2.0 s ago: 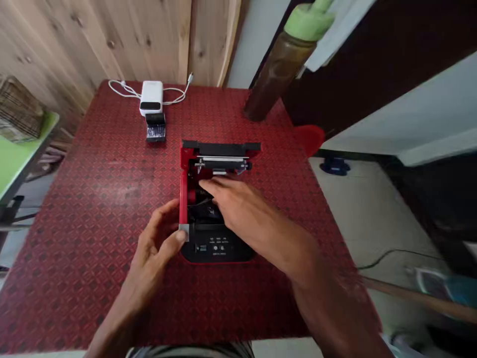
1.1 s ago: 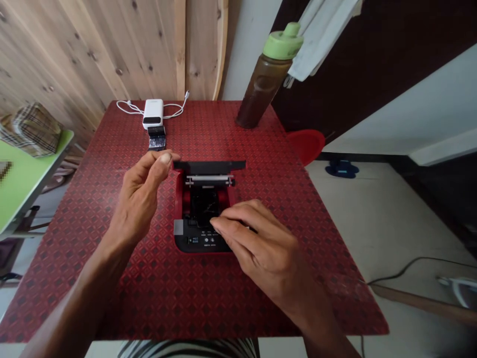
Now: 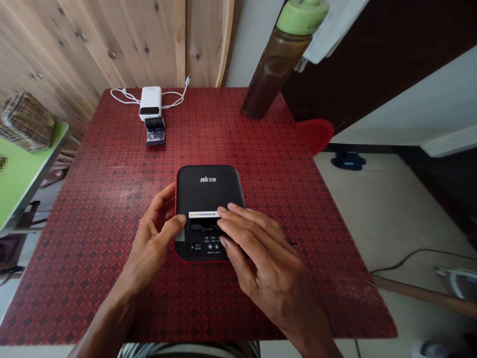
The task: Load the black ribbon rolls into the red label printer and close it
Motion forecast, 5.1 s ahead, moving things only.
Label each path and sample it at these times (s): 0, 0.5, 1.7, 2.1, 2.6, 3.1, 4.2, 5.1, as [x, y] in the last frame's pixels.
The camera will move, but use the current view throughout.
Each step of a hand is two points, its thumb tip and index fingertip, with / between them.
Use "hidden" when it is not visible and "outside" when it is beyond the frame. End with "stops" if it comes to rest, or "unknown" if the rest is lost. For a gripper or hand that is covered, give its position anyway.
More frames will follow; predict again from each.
black ribbon roll with crinkled tail: hidden hidden [203, 201] [202, 198] [204, 196] [266, 182] [244, 193] [244, 193]
black ribbon roll with white core: hidden hidden hidden hidden hidden [250, 231] [252, 229] [232, 219]
left hand: [187, 209]/[181, 185] [182, 223]/[180, 196] [182, 225]/[179, 196] stops
right hand: [228, 235]/[215, 225] [236, 258]/[254, 227] [231, 206]/[209, 202] [205, 191]/[196, 193] [205, 192]/[196, 186] [257, 192]/[259, 178] [259, 218]/[252, 213] [238, 224]/[229, 215]

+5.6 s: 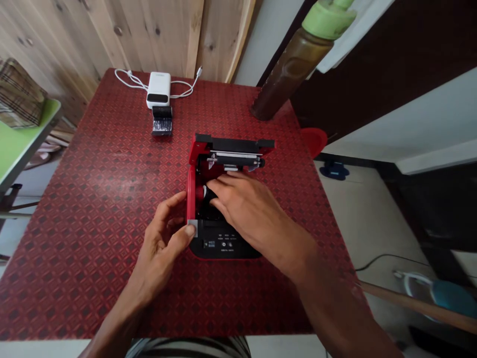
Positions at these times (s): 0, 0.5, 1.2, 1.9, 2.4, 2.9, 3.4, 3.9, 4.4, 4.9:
red and black label printer: [223, 207] [225, 206] [226, 207] [227, 208] [229, 216] [224, 209] stops
black ribbon roll with white core: [212, 195] [212, 199] [213, 201] [218, 206] [221, 211] hidden hidden hidden hidden [220, 202]
left hand: [196, 220]/[191, 194] [194, 219]/[190, 194] [195, 220]/[190, 195] [178, 205]/[180, 183] [197, 150]/[201, 166] [206, 202]/[199, 176] [200, 202]/[194, 178] [197, 221]/[194, 191] [196, 219]/[193, 189] [196, 218]/[190, 189]
right hand: [219, 195]/[208, 199] [213, 195]/[206, 200] [217, 211]/[212, 222] [235, 224]/[229, 233] [246, 239]/[228, 247] [240, 230]/[227, 234] [238, 236]/[226, 232] [257, 259]/[267, 232] [244, 257]/[258, 225] [247, 258]/[259, 223]

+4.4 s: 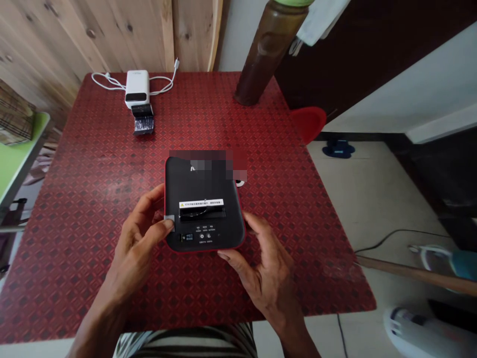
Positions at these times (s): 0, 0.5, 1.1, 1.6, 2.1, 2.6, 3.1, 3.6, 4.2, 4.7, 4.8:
black ribbon roll with crinkled tail: [239, 182] [239, 182] [239, 182] [239, 182] [239, 182] [239, 182] [239, 182] [277, 173] [205, 192] [196, 188] [196, 188]
black ribbon roll with white core: hidden [198, 194] [192, 194] [194, 191] [276, 211] [244, 215] [245, 216] [245, 216] hidden hidden hidden
right hand: [222, 246]/[235, 213] [223, 246]/[236, 211] [197, 193]/[190, 198] [194, 189]/[186, 188] [266, 219]/[266, 200] [240, 221]/[231, 209] [260, 201]/[252, 185] [258, 185]/[262, 173] [211, 201]/[200, 189] [205, 189]/[195, 193] [205, 188]/[196, 193]

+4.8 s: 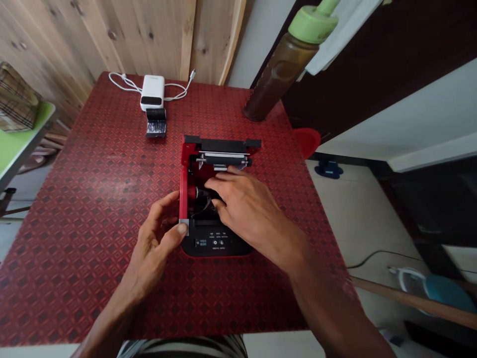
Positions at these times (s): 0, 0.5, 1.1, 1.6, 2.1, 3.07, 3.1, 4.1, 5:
left hand: [187, 219]/[182, 194] [187, 218]/[182, 195] [187, 219]/[182, 195] [186, 218]/[183, 196] [181, 159]/[189, 146] [192, 200]/[183, 173] [193, 200]/[184, 174] [180, 224]/[180, 194] [189, 222]/[183, 193]
right hand: [216, 196]/[207, 199] [214, 191]/[207, 198] [225, 198]/[200, 198] [211, 214]/[211, 229] [230, 236]/[211, 234] [227, 233]/[219, 226] [227, 232]/[219, 225] [252, 244]/[263, 222] [246, 246]/[264, 218]

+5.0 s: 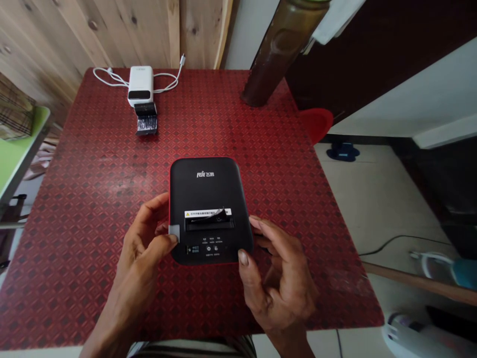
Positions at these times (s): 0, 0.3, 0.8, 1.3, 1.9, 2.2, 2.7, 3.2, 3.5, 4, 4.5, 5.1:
black ribbon roll with crinkled tail: hidden hidden [201, 204] [199, 197] [198, 191] [215, 197] [268, 163] [245, 182] stops
black ribbon roll with white core: [256, 233] [256, 233] [256, 233] [256, 233] [256, 233] [256, 233] [256, 233] [256, 233] [256, 233] [291, 223] [198, 201] [198, 197]
left hand: [178, 227]/[173, 196] [177, 230]/[172, 196] [177, 230]/[174, 199] [197, 246]/[175, 196] [194, 246]/[174, 194] [195, 246]/[174, 195] [193, 246]/[172, 195] [197, 245]/[173, 194] [196, 245]/[172, 194] [194, 246]/[172, 196] stops
right hand: [242, 250]/[258, 221] [240, 249]/[261, 222] [255, 247]/[264, 230] [203, 193]/[192, 195] [202, 192]/[193, 192] [224, 199]/[214, 192] [255, 169]/[266, 164] [236, 191]/[236, 181] [258, 216]/[248, 202] [276, 229]/[272, 215] [212, 202]/[197, 203] [207, 193]/[198, 198]

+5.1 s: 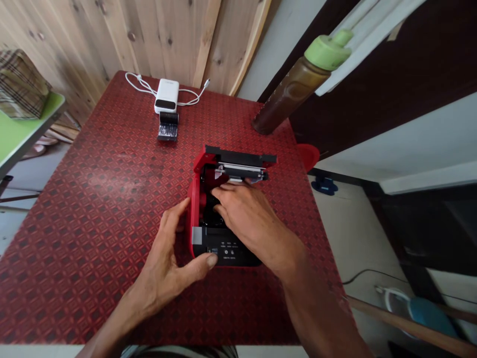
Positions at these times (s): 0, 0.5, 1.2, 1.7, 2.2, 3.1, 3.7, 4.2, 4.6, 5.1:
black ribbon roll with white core: [213, 204] [220, 209] [216, 211] [224, 214] hidden hidden hidden hidden [225, 212] [217, 208]
left hand: [213, 250]/[193, 199] [213, 248]/[197, 199] [211, 251]/[195, 200] [223, 158]/[217, 132] [209, 207]/[220, 207] [210, 211]/[201, 181] [203, 226]/[197, 198] [202, 223]/[198, 195] [199, 227]/[196, 198] [201, 228]/[196, 201]
right hand: [221, 201]/[211, 205] [239, 222]/[223, 206] [223, 217]/[219, 229] [237, 233]/[229, 237] [242, 240]/[238, 239] [240, 235]/[238, 225] [251, 269]/[262, 238] [254, 268]/[247, 235] [264, 274]/[264, 230] [220, 207]/[210, 209]

